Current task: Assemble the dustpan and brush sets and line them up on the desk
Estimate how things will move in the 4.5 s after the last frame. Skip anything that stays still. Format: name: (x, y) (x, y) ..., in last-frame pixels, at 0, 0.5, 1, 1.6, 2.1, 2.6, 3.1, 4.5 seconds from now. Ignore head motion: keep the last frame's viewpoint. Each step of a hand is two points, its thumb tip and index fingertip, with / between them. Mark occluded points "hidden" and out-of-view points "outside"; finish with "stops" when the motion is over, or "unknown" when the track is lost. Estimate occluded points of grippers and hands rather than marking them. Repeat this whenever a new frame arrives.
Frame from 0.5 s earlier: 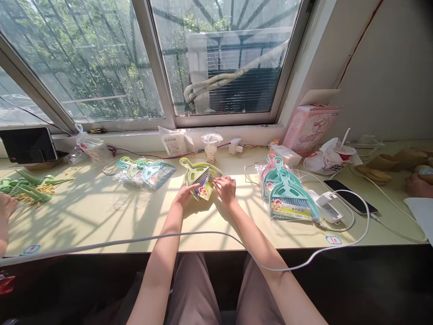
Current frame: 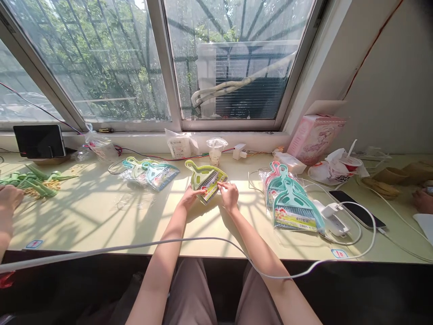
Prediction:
lime green dustpan and brush set: (205, 179) (208, 179) (210, 180) (215, 179) (221, 178) (217, 189) (214, 187) (216, 173)
yellow printed label card: (210, 189) (214, 186) (215, 187) (219, 186) (225, 183) (222, 191) (219, 191) (220, 183)
clear plastic bag: (137, 203) (137, 203) (137, 203) (135, 203) (169, 188) (178, 181) (186, 175) (212, 193)
left hand: (208, 191)/(205, 177) (208, 192)/(205, 177) (209, 190)/(204, 174) (155, 188)/(156, 181) (181, 188)/(185, 187) unknown
right hand: (219, 185)/(216, 183) (214, 185)/(218, 181) (213, 189)/(216, 187) (218, 186)/(222, 186) (224, 185)/(228, 182) (224, 192)/(224, 187) (218, 192)/(221, 188) (218, 183)/(221, 183)

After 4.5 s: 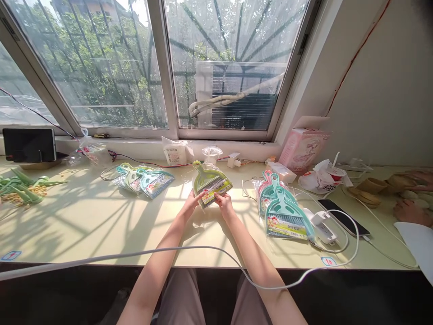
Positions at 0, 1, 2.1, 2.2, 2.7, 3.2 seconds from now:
right hand: (213, 191)/(215, 191) (220, 185)/(218, 190) (215, 190)/(218, 188) stops

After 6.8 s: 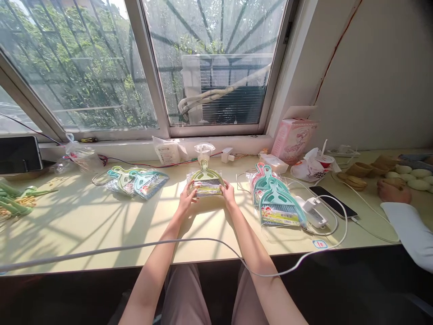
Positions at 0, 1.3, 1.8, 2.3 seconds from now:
lime green dustpan and brush set: (206, 182) (216, 179) (224, 182) (222, 183)
yellow printed label card: (207, 190) (217, 184) (225, 185) (223, 189)
clear plastic bag: (206, 185) (216, 181) (225, 183) (222, 185)
left hand: (200, 189)/(193, 179) (190, 185)/(187, 186) (141, 193)/(136, 196) unknown

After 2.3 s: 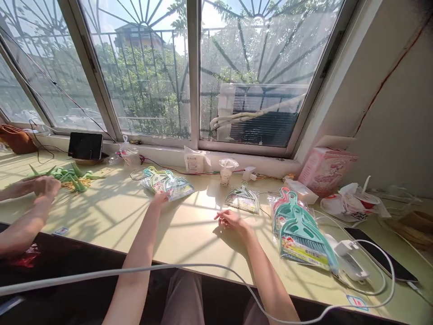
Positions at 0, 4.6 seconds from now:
right hand: (214, 212)/(219, 217) (225, 200)/(226, 193)

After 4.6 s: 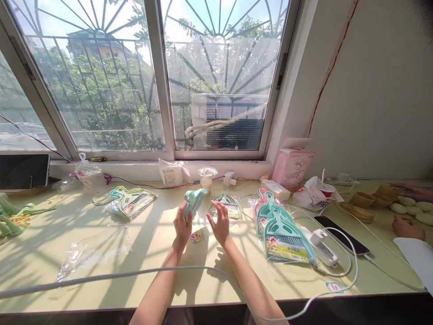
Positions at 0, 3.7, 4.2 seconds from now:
teal dustpan: (194, 201) hidden (178, 230)
teal hand brush: (196, 200) (200, 233) (179, 225)
right hand: (208, 213)/(209, 205) (198, 216)/(205, 217) (183, 209)/(182, 214)

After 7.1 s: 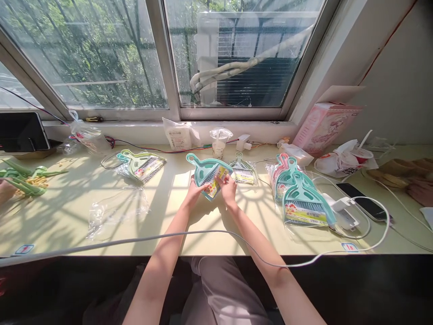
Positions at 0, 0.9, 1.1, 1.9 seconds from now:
clear plastic bag: (118, 212) (118, 212) (118, 212) (172, 203)
left hand: (212, 183)/(202, 175) (208, 182)/(197, 170) (188, 176)/(177, 173) (165, 222)/(164, 232)

